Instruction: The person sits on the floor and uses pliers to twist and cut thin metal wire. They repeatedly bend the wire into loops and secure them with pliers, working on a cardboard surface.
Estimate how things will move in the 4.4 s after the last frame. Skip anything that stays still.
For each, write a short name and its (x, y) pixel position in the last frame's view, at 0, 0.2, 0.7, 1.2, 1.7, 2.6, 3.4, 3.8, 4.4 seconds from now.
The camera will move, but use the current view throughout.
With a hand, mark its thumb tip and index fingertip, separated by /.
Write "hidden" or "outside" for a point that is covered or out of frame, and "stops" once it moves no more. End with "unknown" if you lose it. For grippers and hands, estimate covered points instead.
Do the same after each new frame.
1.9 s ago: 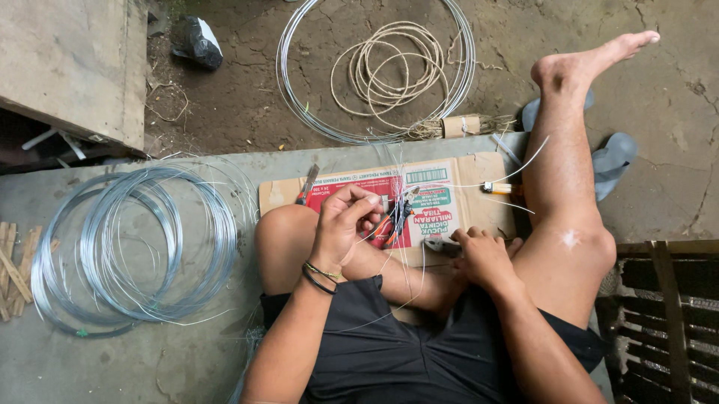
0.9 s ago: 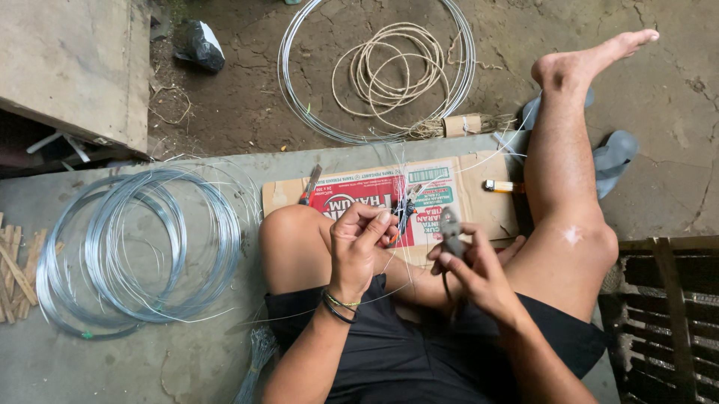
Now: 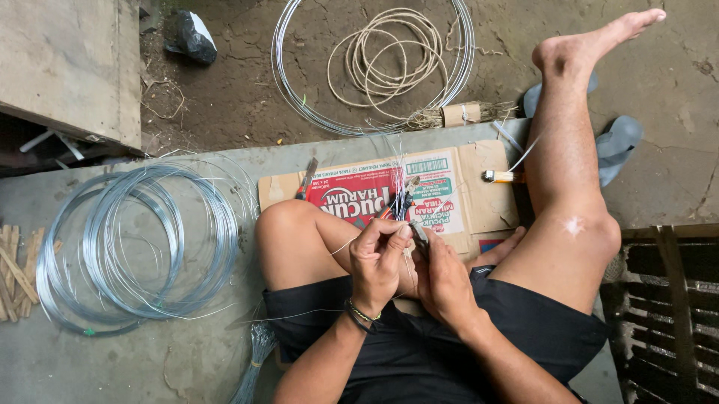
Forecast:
grey metal pliers: (421, 239) (424, 242) (420, 249) (425, 259) (426, 264) (429, 268) (428, 267) (422, 259) (426, 256)
thin wire strand: (408, 228) (413, 233) (409, 240) (418, 257) (420, 264) (423, 271) (423, 268) (416, 254) (413, 250)
left hand: (407, 231)/(407, 229) (412, 238)/(412, 235) (399, 239)/(409, 259) (411, 260)/(412, 275) (415, 268)/(412, 282) (413, 275)/(408, 291) (419, 274)/(413, 284) (411, 261)/(401, 268) (412, 258)/(415, 267)
right hand: (419, 256)/(425, 227) (415, 258)/(426, 232) (424, 261)/(423, 237) (419, 265)/(434, 251) (418, 269)/(434, 255) (410, 271)/(431, 250) (417, 270)/(433, 251) (417, 270)/(427, 247) (421, 269)/(427, 244)

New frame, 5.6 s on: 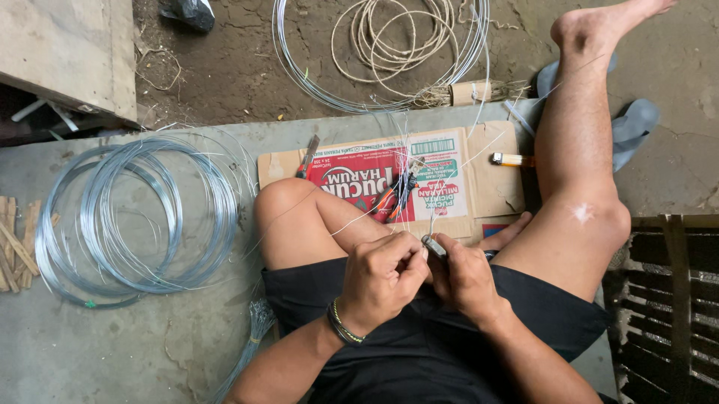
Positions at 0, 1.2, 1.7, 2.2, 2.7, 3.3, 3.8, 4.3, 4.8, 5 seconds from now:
grey metal pliers: (435, 248) (432, 244) (472, 195) (481, 207) stops
thin wire strand: (425, 242) (424, 239) (415, 237) (429, 250) (421, 226) (439, 217) (481, 237) stops
left hand: (422, 248)/(415, 256) (421, 253)/(414, 254) (413, 239)/(410, 243) (426, 255)/(424, 259) (426, 224)/(428, 223) (432, 207)/(433, 213) (471, 249)/(478, 253) (464, 244)/(477, 232) (471, 248)/(479, 239) (472, 241)/(475, 242)
right hand: (429, 256)/(447, 237) (427, 257)/(430, 232) (459, 209)/(480, 183) (444, 239)/(451, 224) (428, 249)/(427, 227) (448, 243)/(447, 204) (501, 221)/(484, 226) (493, 226)/(489, 211) (493, 223)/(485, 224) (497, 215)/(491, 216)

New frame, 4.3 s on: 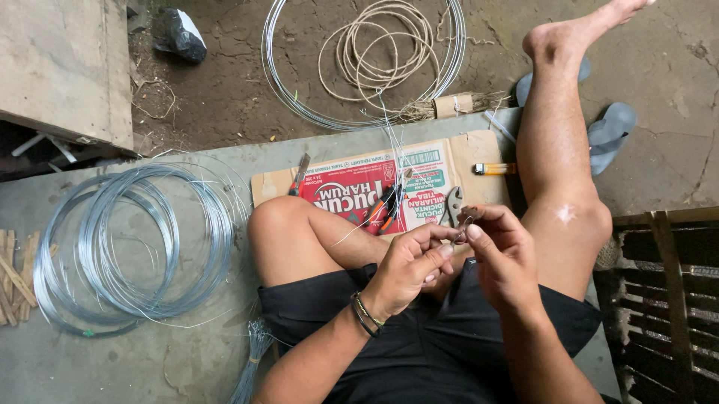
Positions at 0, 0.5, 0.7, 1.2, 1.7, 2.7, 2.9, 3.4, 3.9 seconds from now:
orange and black wire cutters: (390, 199) (390, 199) (390, 199) (390, 199) (390, 199) (390, 199) (390, 199) (396, 213) (402, 228)
thin wire strand: (462, 233) (464, 241) (462, 238) (505, 222) (517, 210) (466, 197) (460, 193) (417, 193) (406, 182)
left hand: (448, 250)/(460, 237) (453, 253)/(461, 244) (456, 246)/(458, 247) (438, 274)/(435, 281) (432, 289)/(433, 290) (464, 195)/(466, 196) (459, 195)/(460, 199) (413, 195)/(417, 195) (400, 186)/(405, 186)
right hand: (473, 231)/(469, 217) (475, 228)/(467, 230) (478, 220)/(472, 221) (564, 184)/(558, 189) (579, 165)/(574, 170) (396, 239)/(395, 225) (377, 232)/(375, 215) (408, 219)/(412, 213) (400, 243)/(405, 224)

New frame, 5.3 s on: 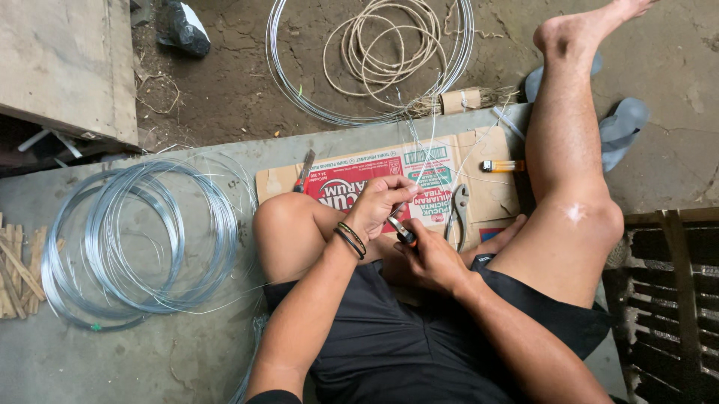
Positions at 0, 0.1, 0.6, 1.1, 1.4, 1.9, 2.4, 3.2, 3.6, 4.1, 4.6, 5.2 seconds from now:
orange and black wire cutters: (404, 233) (404, 233) (401, 215) (412, 217) stops
thin wire strand: (416, 186) (415, 186) (373, 156) (420, 206) (482, 182) (482, 180) (487, 130) (516, 151) (518, 145) (584, 155) (428, 232) (429, 217)
left hand: (414, 189)/(418, 190) (412, 190)/(416, 191) (375, 158)/(379, 158) (417, 216)/(419, 219) (411, 210)/(410, 210) (364, 216)/(361, 210) (324, 263)/(317, 245) (308, 277)/(299, 273) (294, 288)/(282, 274) (309, 276)/(307, 269) (408, 244)/(410, 232) (428, 218)/(428, 211)
right hand: (397, 248)/(401, 224) (397, 248)/(403, 225) (401, 230)/(411, 208) (427, 200)/(421, 196) (475, 182)/(474, 184) (478, 191)/(486, 180) (465, 145)/(472, 125) (515, 150)/(522, 145) (520, 151)/(526, 152) (595, 145)/(603, 149) (444, 241)/(442, 228) (420, 246)/(439, 216)

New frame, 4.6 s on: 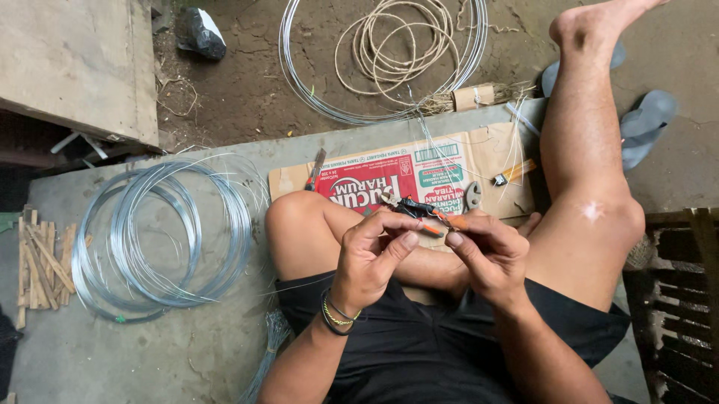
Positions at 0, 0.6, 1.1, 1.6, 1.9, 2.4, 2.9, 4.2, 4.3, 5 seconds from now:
thin wire strand: (436, 228) (438, 212) (398, 179) (472, 221) (480, 223) (480, 228) (481, 232) (435, 205) (434, 204) (443, 224)
left hand: (415, 239)/(417, 227) (437, 213)/(437, 206) (396, 182)/(399, 175) (450, 218)/(454, 206) (461, 228)/(463, 217) (471, 239)/(476, 218) (473, 240)/(468, 224) (429, 207)/(427, 193) (429, 205)/(426, 193) (433, 233)/(437, 220)
right hand: (453, 238)/(451, 224) (429, 242)/(449, 212) (567, 224)/(576, 198) (497, 230)/(502, 220) (499, 236)/(505, 230) (490, 233)/(495, 225) (489, 241)/(492, 226) (441, 211)/(442, 209) (440, 210)/(440, 209) (442, 226)/(445, 222)

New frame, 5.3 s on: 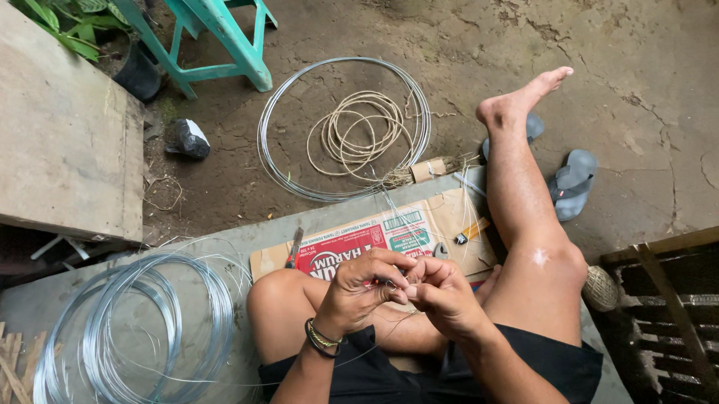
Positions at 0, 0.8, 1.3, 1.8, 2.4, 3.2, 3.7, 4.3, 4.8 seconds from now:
grey metal pliers: (440, 250) (440, 250) (440, 250) (440, 250) (440, 250) (440, 250) (440, 250) (440, 250) (439, 279)
thin wire strand: (404, 286) (413, 280) (407, 278) (405, 286) (402, 287) (406, 285) (392, 282) (376, 264) (371, 253)
left hand: (404, 292)/(405, 285) (409, 289)/(402, 276) (391, 289)/(398, 281) (406, 292)/(393, 286) (406, 294)/(410, 279) (402, 296)/(399, 284) (400, 284)/(392, 282) (373, 267)/(376, 266) (362, 256)/(365, 254)
right hand: (413, 289)/(414, 286) (414, 285)/(420, 284) (418, 279)/(420, 275) (410, 289)/(417, 286) (419, 292)/(423, 289) (418, 285)/(423, 285) (409, 289)/(412, 289) (402, 259)/(404, 235) (435, 256)/(448, 241)

